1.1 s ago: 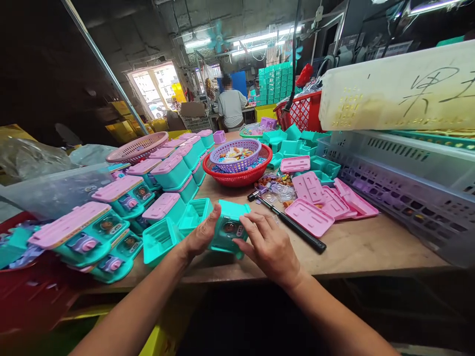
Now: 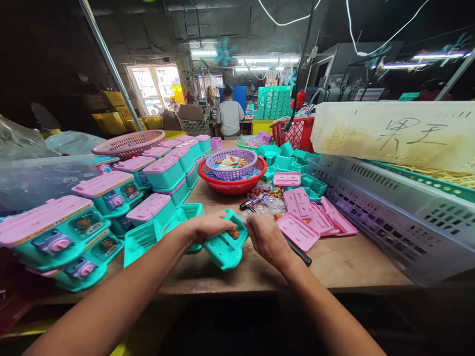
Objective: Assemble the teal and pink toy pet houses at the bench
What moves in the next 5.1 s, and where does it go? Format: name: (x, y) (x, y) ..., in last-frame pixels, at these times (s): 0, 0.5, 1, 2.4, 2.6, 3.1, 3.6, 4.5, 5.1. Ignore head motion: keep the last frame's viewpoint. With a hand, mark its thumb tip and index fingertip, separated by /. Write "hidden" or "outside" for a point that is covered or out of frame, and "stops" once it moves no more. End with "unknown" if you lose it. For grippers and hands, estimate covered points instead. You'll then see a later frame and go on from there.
teal toy house body: (226, 240) (223, 241) (221, 248) (215, 260) (221, 247) (224, 235) (224, 212) stops
clear plastic window cover: hidden hidden (247, 237) (212, 273) (216, 262) (225, 242) (226, 233) (228, 218) (228, 218)
left hand: (237, 231)/(236, 227) (238, 231)/(237, 230) (236, 243)/(241, 242) (218, 282)/(220, 266) (226, 266)/(226, 254) (230, 253)/(228, 239) (248, 241)/(257, 227) (269, 227)/(271, 220) (207, 222)/(207, 209)
right hand: (247, 225)/(248, 231) (246, 221)/(245, 225) (246, 241)/(245, 225) (226, 273)/(221, 253) (233, 260)/(228, 239) (238, 250)/(242, 224) (259, 257)/(259, 236) (275, 209)/(277, 211) (211, 270)/(207, 264)

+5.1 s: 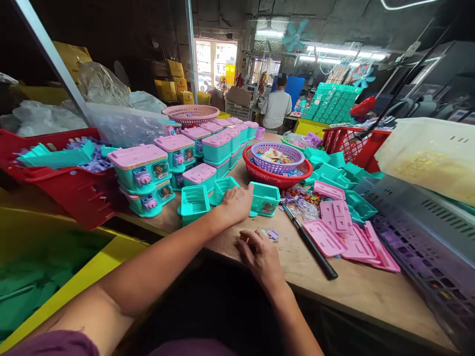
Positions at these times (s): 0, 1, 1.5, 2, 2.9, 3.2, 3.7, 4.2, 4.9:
teal toy house body: (194, 204) (194, 204) (195, 210) (205, 219) (229, 243) (232, 242) (231, 241) (233, 242) (235, 245)
small brown pet figure: hidden hidden (243, 216) (230, 222) (235, 230) (236, 230) (236, 228) (238, 231) (240, 235)
left hand: (246, 201)/(247, 190) (235, 203)/(244, 190) (184, 213)/(196, 206) unknown
right hand: (241, 242)/(238, 236) (262, 222)/(262, 223) (244, 221)/(243, 215) (236, 231)/(234, 227) (245, 238)/(244, 233) (277, 227)/(277, 222) (286, 210)/(284, 215) (283, 225)/(276, 224) (252, 272)/(256, 243)

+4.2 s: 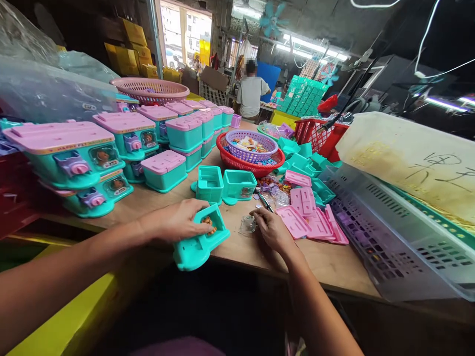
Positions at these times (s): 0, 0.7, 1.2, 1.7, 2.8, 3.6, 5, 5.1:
small brown pet figure: (209, 224) (212, 228) (216, 231) stops
clear plastic window cover: (248, 224) (244, 231) (240, 238) (244, 229) (240, 227) (229, 232) (237, 227) (238, 230)
left hand: (218, 230)/(210, 225) (219, 232)/(213, 227) (219, 236)/(215, 229) (218, 232)/(215, 227) (218, 231)/(214, 230) (224, 260)/(223, 238) (217, 242)/(216, 230) (217, 243)/(217, 232)
right hand: (257, 214)/(251, 213) (226, 264)/(230, 234) (246, 228)/(248, 233) (240, 228)/(240, 223) (239, 229)/(237, 224) (224, 245)/(225, 221) (234, 230)/(234, 238) (235, 232)/(234, 239)

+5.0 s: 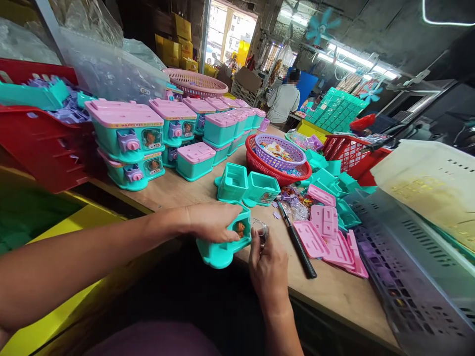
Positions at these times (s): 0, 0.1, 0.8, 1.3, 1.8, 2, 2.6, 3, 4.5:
teal toy house body: (225, 238) (225, 239) (227, 239) (232, 236) (245, 223) (242, 219) (248, 208) (248, 212) (258, 213)
small brown pet figure: (240, 229) (240, 231) (241, 231) hidden hidden hidden hidden hidden (267, 207)
clear plastic window cover: (259, 230) (259, 233) (250, 237) (242, 245) hidden hidden hidden hidden (269, 209)
left hand: (238, 240)/(237, 228) (238, 241)/(238, 230) (247, 253)/(240, 229) (235, 257)/(238, 236) (248, 239)/(241, 227) (252, 236)/(246, 223) (247, 228)/(247, 219) (249, 229)/(251, 220) (254, 227)/(249, 226)
right hand: (256, 232)/(253, 240) (257, 234)/(253, 241) (250, 238)/(249, 242) (242, 251)/(247, 220) (252, 233)/(252, 221) (256, 227)/(256, 212) (257, 229)/(259, 206) (289, 207)/(285, 201) (281, 246)/(281, 235)

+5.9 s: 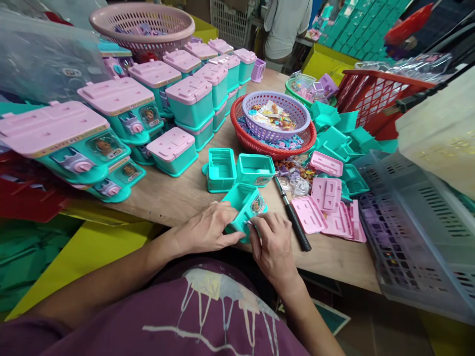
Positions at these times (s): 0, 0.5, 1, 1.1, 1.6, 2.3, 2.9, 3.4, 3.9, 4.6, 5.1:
teal toy house body: (243, 211) (244, 210) (246, 210) (247, 211) (232, 206) (232, 209) (233, 214) stops
teal toy house body: (221, 169) (221, 169) (221, 169) (221, 169) (221, 169) (221, 169) (221, 169) (213, 164) (216, 171) (222, 181) (224, 166)
small brown pet figure: (256, 206) (257, 208) (260, 214) (261, 214) hidden hidden hidden hidden hidden hidden hidden
clear plastic window cover: (258, 206) (259, 209) (262, 214) (263, 215) hidden hidden hidden hidden hidden hidden hidden
clear plastic window cover: (261, 181) (261, 181) (261, 181) (261, 181) (261, 181) (261, 181) (261, 181) (261, 181) (261, 181) (261, 181) (271, 175)
small lilac plastic piece: (270, 221) (270, 221) (270, 221) (270, 221) (270, 221) (270, 219) (259, 209) (259, 209) (259, 210) (262, 199) (266, 182)
left hand: (240, 235)/(231, 231) (240, 236)/(240, 227) (236, 235)/(247, 222) (237, 235)/(244, 226) (228, 229)/(230, 231) (226, 230)/(224, 229) (245, 199)/(236, 193) (216, 171)/(219, 158) unknown
right hand: (251, 227)/(249, 227) (252, 233)/(248, 237) (249, 236)/(244, 236) (249, 237)/(245, 235) (236, 237)/(235, 231) (270, 220)/(270, 222) (262, 211)/(259, 211) (259, 210)/(258, 213) (258, 211)/(258, 214) (259, 200)/(257, 204) (262, 183)/(257, 184)

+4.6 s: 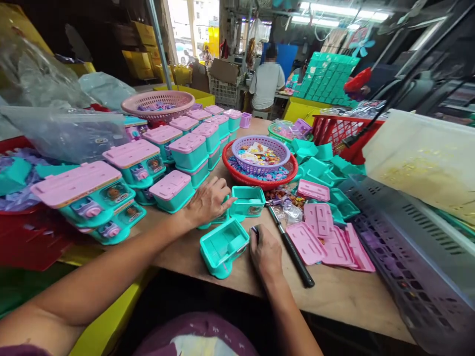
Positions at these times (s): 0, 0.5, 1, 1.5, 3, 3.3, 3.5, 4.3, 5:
teal toy house body: (247, 203) (255, 202) (256, 202) (255, 200) (258, 208) (258, 208) (258, 208) (258, 208) (254, 208)
teal toy house body: (214, 215) (214, 200) stops
clear plastic window cover: (254, 210) (262, 205) (264, 203) hidden hidden hidden hidden hidden (261, 214)
small lilac plastic piece: (255, 229) (256, 213) (253, 210) (251, 209) hidden hidden hidden hidden hidden
left hand: (236, 201)/(228, 199) (248, 205)/(240, 208) (257, 201)/(242, 210) (258, 201)/(247, 211) (290, 204)/(289, 206) unknown
right hand: (253, 231)/(252, 235) (253, 213)/(249, 214) (252, 211)/(250, 215) (253, 211)/(252, 218) (290, 232)/(286, 228) (291, 231)/(288, 228) (292, 231)/(288, 228) (292, 237)/(292, 227) (265, 244)/(263, 240)

